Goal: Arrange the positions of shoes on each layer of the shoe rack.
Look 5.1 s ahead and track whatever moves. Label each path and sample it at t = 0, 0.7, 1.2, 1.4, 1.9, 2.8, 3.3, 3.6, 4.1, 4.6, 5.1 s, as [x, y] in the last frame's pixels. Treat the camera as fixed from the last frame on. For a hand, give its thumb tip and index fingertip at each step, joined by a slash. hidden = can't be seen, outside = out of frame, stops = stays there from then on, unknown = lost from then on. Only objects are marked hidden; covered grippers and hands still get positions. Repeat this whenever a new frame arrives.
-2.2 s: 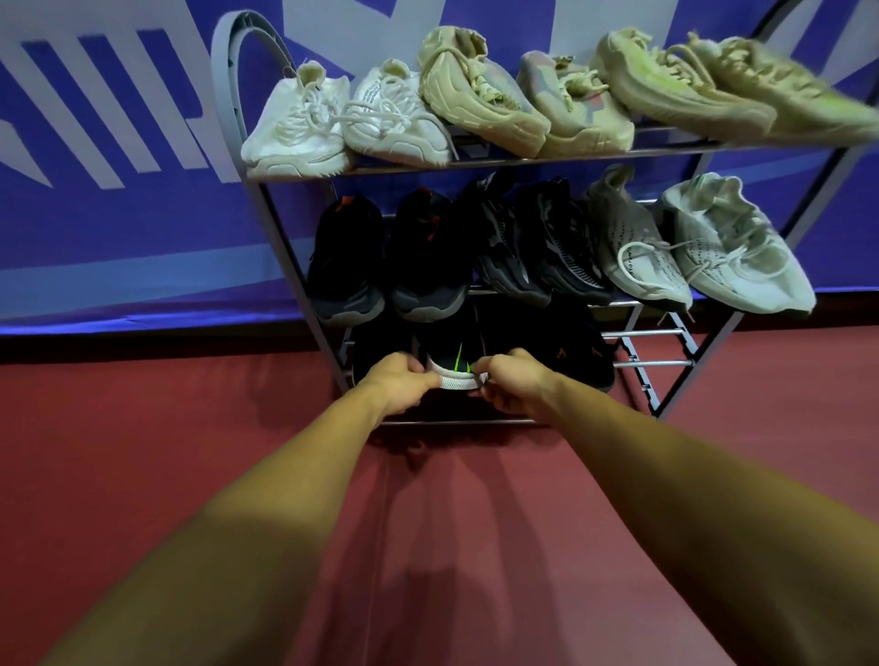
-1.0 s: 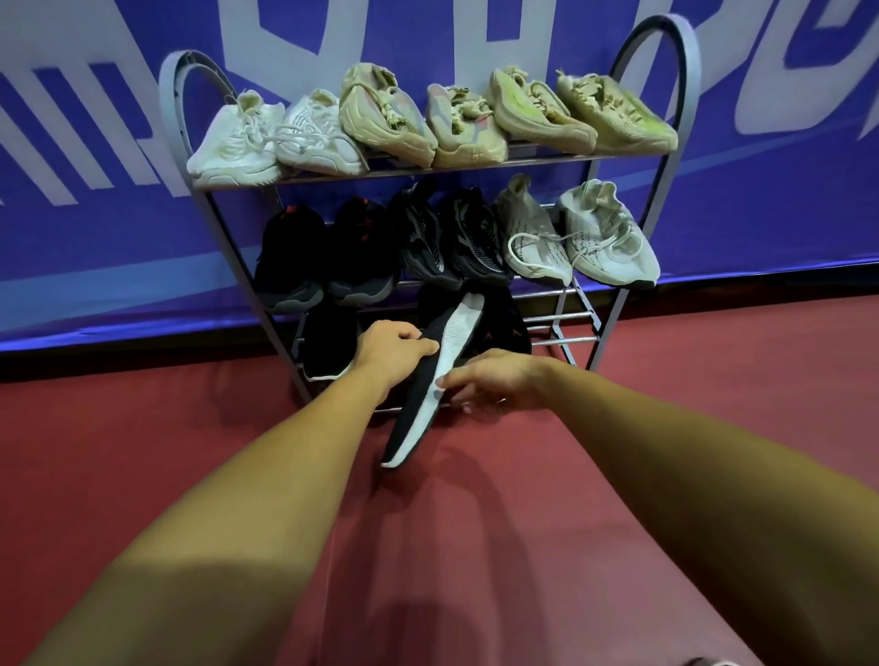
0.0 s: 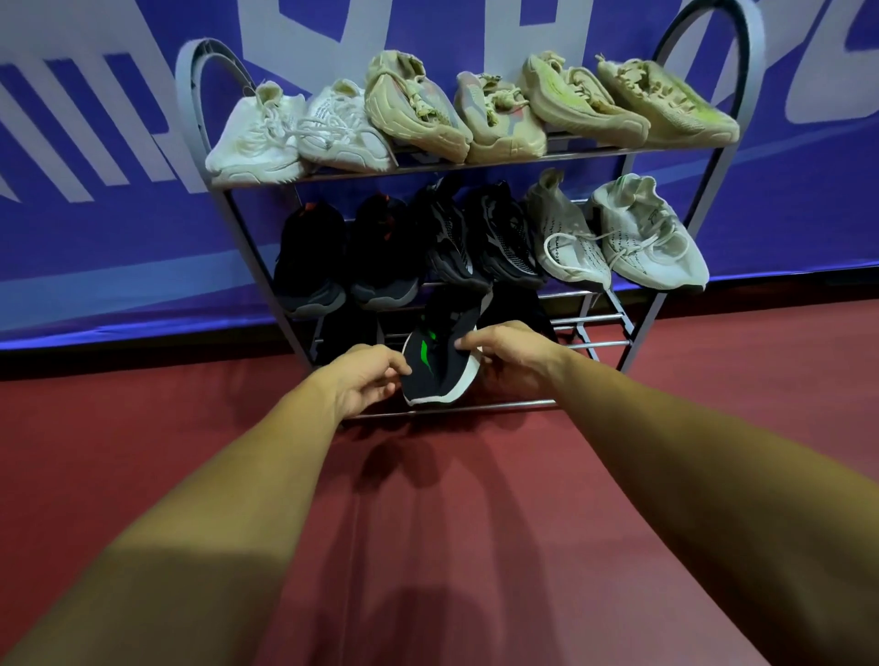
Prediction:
black sneaker with white sole and green mark: [445, 346] [411, 351] [396, 335] [402, 337] [408, 346] [416, 341] stops
black sneaker with grey sole and orange marks: [468, 315] [468, 315] [468, 315] [468, 315] [468, 315] [474, 331] [488, 326] [488, 339] [495, 371] [499, 346] [491, 336]
left hand: [406, 376]/[408, 362] [390, 369]/[380, 368] [399, 366]/[392, 364] [407, 369]/[398, 371] [414, 378]/[405, 381] [469, 351]/[457, 369] [484, 339]/[482, 360] [469, 358]/[468, 372] [439, 389]/[430, 396] [445, 332]/[449, 353] [427, 326]/[419, 330]
right hand: [455, 355]/[451, 350] [443, 374]/[445, 369] [420, 346]/[425, 355] [427, 362]/[430, 366] [448, 373]/[452, 378] [494, 360]/[500, 371] [526, 345]/[515, 334] [520, 332]/[520, 345] [548, 321]/[548, 340] [562, 339]/[562, 341] [562, 315]/[566, 332]

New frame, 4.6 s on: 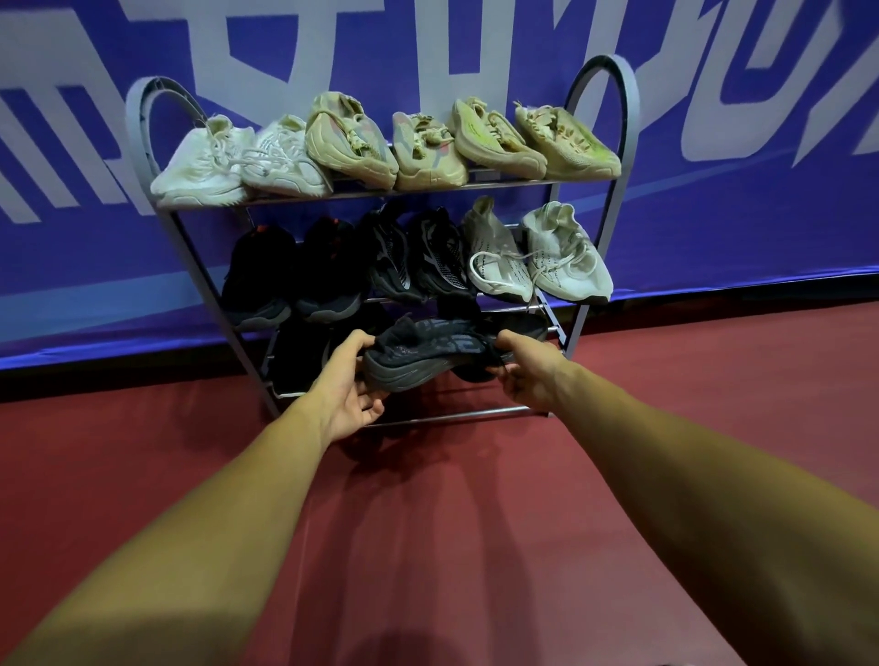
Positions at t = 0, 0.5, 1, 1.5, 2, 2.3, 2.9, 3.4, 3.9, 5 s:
black sneaker with grey sole and orange marks: [430, 352] [423, 344] [435, 346] [435, 343] [426, 350] [425, 358] [423, 346] [426, 343] [429, 340] [442, 337]
black sneaker with orange marks: [472, 324] [472, 324] [472, 324] [472, 324] [472, 324] [472, 324] [471, 336] [484, 333] [493, 333] [491, 337]
left hand: [381, 340]/[388, 361] [367, 337]/[360, 341] [361, 327]/[356, 348] [450, 344]/[436, 348] [438, 365]/[425, 371] [444, 383]/[428, 388] [427, 377]/[417, 371] [435, 369]/[423, 367] [440, 369]/[433, 367] [415, 375]/[418, 391]
right hand: [490, 346]/[495, 349] [491, 325]/[494, 340] [523, 340]/[511, 341] [462, 366]/[462, 366] [478, 371]/[479, 394] [489, 366]/[489, 373] [492, 369]/[491, 365] [521, 365]/[514, 359] [524, 377]/[513, 362] [464, 366]/[465, 363]

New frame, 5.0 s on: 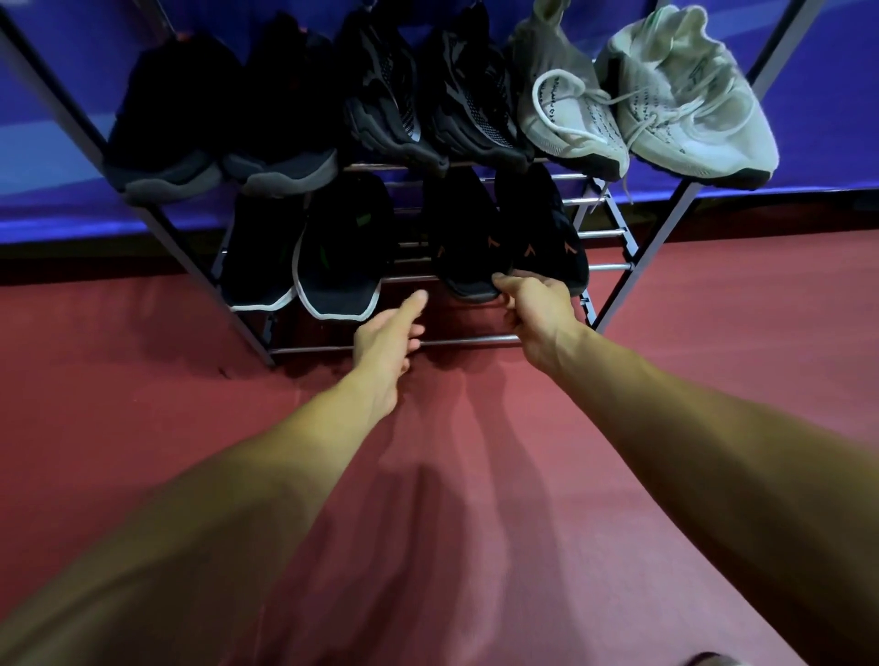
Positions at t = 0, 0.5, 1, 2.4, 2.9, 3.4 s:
black sneaker with grey sole and orange marks: [464, 236] [458, 240] [457, 238] [482, 268] stops
black sneaker with grey stripes: [474, 93] [474, 93] [474, 93] [470, 90] [485, 93] [492, 99]
grey-white knit sneaker with looped lace: [567, 102] [567, 102] [567, 102] [564, 87] [590, 92] [588, 101]
left hand: [422, 290]/[425, 312] [379, 294]/[372, 296] [375, 305]/[371, 306] [511, 127]/[509, 158] [517, 160]/[514, 160] [514, 137]/[514, 167]
right hand: [493, 280]/[493, 277] [471, 290]/[474, 301] [470, 290]/[475, 302] [550, 129]/[537, 150] [596, 133]/[582, 154] [578, 144]/[576, 176]

